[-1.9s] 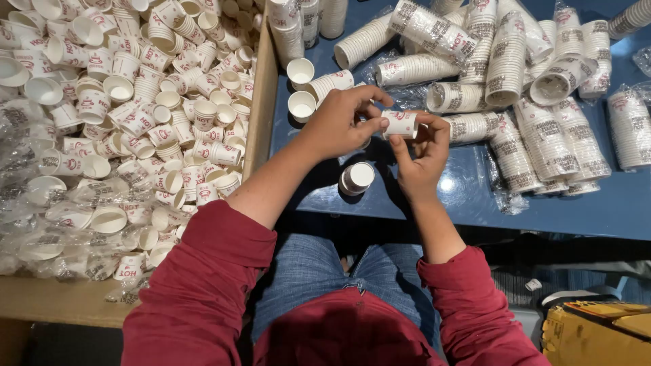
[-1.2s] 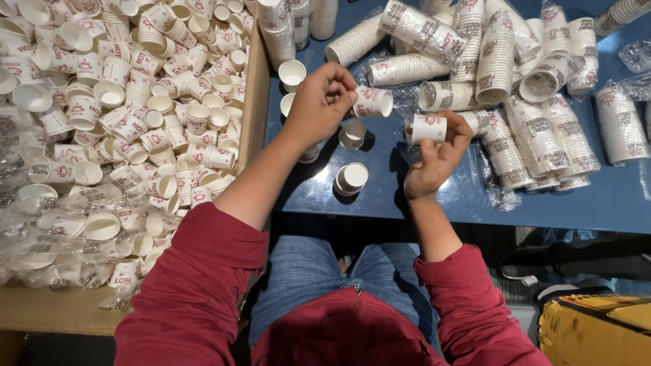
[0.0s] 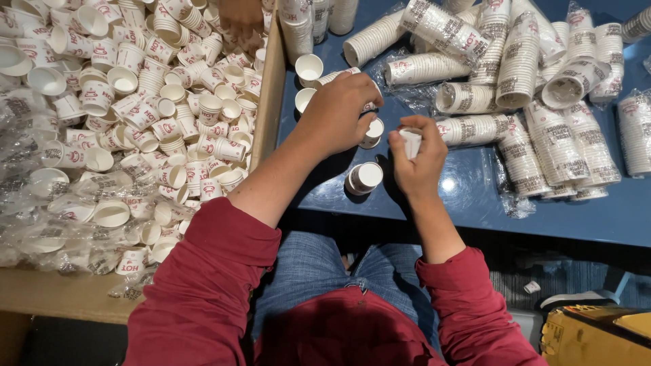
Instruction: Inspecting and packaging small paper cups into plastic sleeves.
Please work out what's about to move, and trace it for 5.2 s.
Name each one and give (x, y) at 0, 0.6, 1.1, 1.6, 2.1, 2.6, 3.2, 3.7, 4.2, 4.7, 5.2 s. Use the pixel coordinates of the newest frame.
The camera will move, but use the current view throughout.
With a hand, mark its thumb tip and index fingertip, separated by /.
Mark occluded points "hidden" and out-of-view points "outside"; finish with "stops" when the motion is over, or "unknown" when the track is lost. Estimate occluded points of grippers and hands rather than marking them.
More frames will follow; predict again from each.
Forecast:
small white paper cup with red print: (410, 142) (418, 147) (413, 158) (404, 150) (392, 174) (378, 178) (372, 181) stops
small white paper cup with red print: (371, 129) (376, 138) (376, 138) (376, 138) (376, 138) (376, 138) (376, 138) (372, 138) (377, 137) (397, 140) (395, 145)
left hand: (374, 119)/(374, 108) (393, 158)/(395, 139) (395, 177)/(390, 149) (397, 183)/(393, 139) (378, 178)/(385, 166) (365, 182)/(373, 170) (362, 185)/(369, 173) (369, 142)/(382, 133) (373, 132)/(383, 124) (383, 155)/(404, 119) (381, 156)/(401, 121)
right hand: (393, 130)/(405, 121) (405, 153)/(443, 132) (425, 165)/(422, 143) (404, 170)/(425, 136) (385, 191)/(404, 166) (375, 190)/(390, 169) (372, 190)/(382, 178) (405, 166)/(379, 150) (397, 168)/(370, 139) (415, 178)/(410, 136) (384, 158)/(407, 131)

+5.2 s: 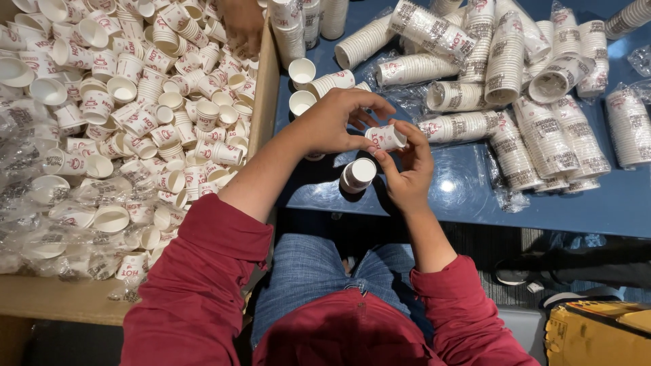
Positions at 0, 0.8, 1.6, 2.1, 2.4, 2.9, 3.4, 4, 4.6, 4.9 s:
small white paper cup with red print: (387, 137) (396, 138) (398, 160) (392, 156) (401, 147) (402, 137) (392, 143) (385, 142) (379, 157) (375, 160)
small white paper cup with red print: hidden (381, 133) (386, 123) (365, 122) stops
left hand: (374, 150)/(392, 115) (373, 132)/(377, 116) (370, 116)/(374, 105) (370, 114)/(373, 109) (388, 128)/(386, 116) (385, 152)/(395, 125) (372, 162)/(375, 136) (375, 161)/(371, 134) (353, 156)/(375, 133) (350, 153)/(366, 144)
right hand: (377, 152)/(398, 125) (385, 149)/(411, 127) (377, 156)/(378, 137) (375, 151)/(378, 136) (392, 149)/(417, 126) (413, 149)/(422, 123) (399, 158)/(422, 139) (393, 158)/(408, 125) (386, 172)/(411, 137) (372, 177)/(396, 155)

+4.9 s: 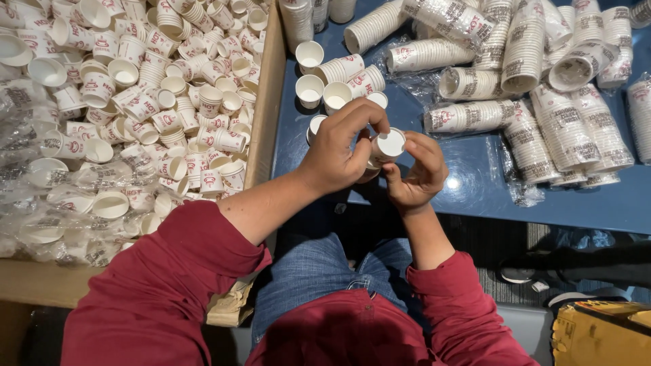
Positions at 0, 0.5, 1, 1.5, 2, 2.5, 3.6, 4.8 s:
small white paper cup with red print: (387, 146) (383, 155) (377, 159) (369, 164) (369, 164) (369, 164) (369, 164) hidden
small white paper cup with red print: (376, 102) (376, 102) (376, 102) (376, 102) (369, 107) (365, 108) (385, 121) (375, 158)
left hand: (361, 139)/(378, 129) (369, 144)/(377, 139) (368, 147)/(372, 144) (367, 145)/(373, 127) (377, 120)/(371, 100) (382, 123)/(371, 101) (377, 131)/(385, 117) (362, 164)/(366, 154)
right hand: (382, 166)/(408, 143) (377, 169)/(396, 142) (375, 171)/(392, 146) (402, 172)/(405, 133) (386, 142)/(368, 112) (408, 148)/(382, 111) (401, 150)/(402, 143) (379, 168)/(386, 153)

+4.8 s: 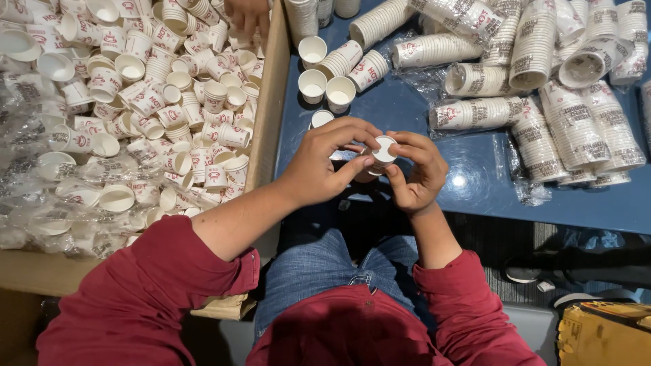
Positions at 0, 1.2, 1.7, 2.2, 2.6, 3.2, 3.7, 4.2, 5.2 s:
small white paper cup with red print: (373, 66) (373, 66) (366, 67) (374, 83) (379, 94) (358, 100) (361, 104) (371, 114) (399, 142)
left hand: (369, 158)/(374, 147) (331, 134)/(338, 86) (333, 141)/(346, 86) (339, 127)/(347, 93) (368, 126)/(365, 71) (355, 111)/(359, 79) (358, 109)/(362, 76) (374, 133)/(351, 113) (383, 154)/(390, 127)
right hand: (387, 162)/(394, 146) (426, 116)/(419, 100) (363, 102)/(364, 59) (368, 105)/(375, 76) (378, 110)/(393, 81) (374, 123)/(382, 89) (369, 136)/(379, 87) (381, 170)/(380, 135) (399, 163)/(421, 118)

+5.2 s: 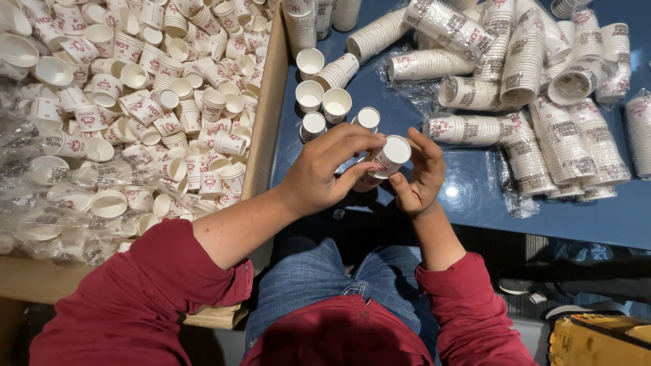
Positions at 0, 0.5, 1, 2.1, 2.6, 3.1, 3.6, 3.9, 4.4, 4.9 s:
small white paper cup with red print: (390, 156) (385, 153) (381, 163) (372, 166) stops
small white paper cup with red print: (367, 119) (367, 119) (367, 119) (367, 119) (384, 111) (374, 122) (400, 91) (368, 101) (368, 101) (373, 79)
small white paper cup with red print: hidden hidden hidden hidden (374, 121) (360, 130) (367, 122) (366, 122) (367, 136) (360, 121)
left hand: (374, 167)/(381, 141) (375, 169)/(380, 140) (371, 176)/(371, 158) (360, 131)/(355, 129) (351, 118)/(350, 108) (366, 145)/(357, 118) (364, 144)/(353, 116) (361, 141)/(353, 115) (349, 124)/(344, 112) (346, 118)/(337, 109)
right hand: (390, 176)/(412, 132) (395, 163)/(397, 139) (393, 170)/(388, 153) (381, 149)/(365, 135) (409, 141)/(380, 115) (437, 172)/(377, 130) (423, 126)/(433, 121) (402, 130)/(406, 111) (363, 147)/(379, 116) (374, 113)/(363, 86)

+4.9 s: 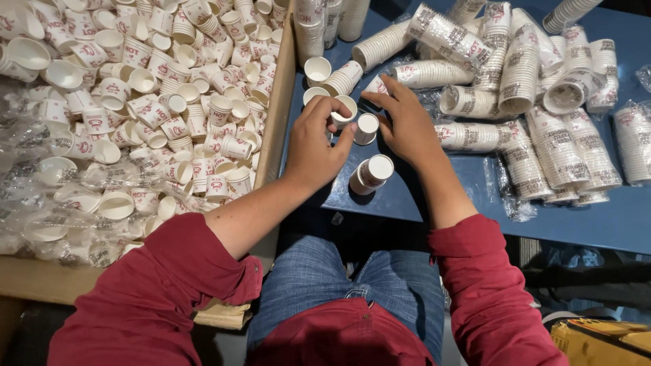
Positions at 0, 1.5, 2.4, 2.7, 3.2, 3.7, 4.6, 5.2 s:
small white paper cup with red print: (377, 88) (390, 146) (385, 163) (382, 169) (375, 173) stops
left hand: (353, 125)/(344, 116) (381, 167)/(374, 136) (374, 173)/(379, 159) (370, 178)/(375, 166) (362, 183)/(359, 172) (351, 142)/(357, 126) (369, 146)/(363, 117) (363, 150)/(358, 122)
right hand: (378, 121)/(367, 95) (393, 161)/(403, 135) (393, 170)/(399, 151) (390, 175)/(395, 157) (383, 181)/(387, 166) (374, 154)/(375, 124) (381, 159)/(375, 135) (383, 158)/(373, 137)

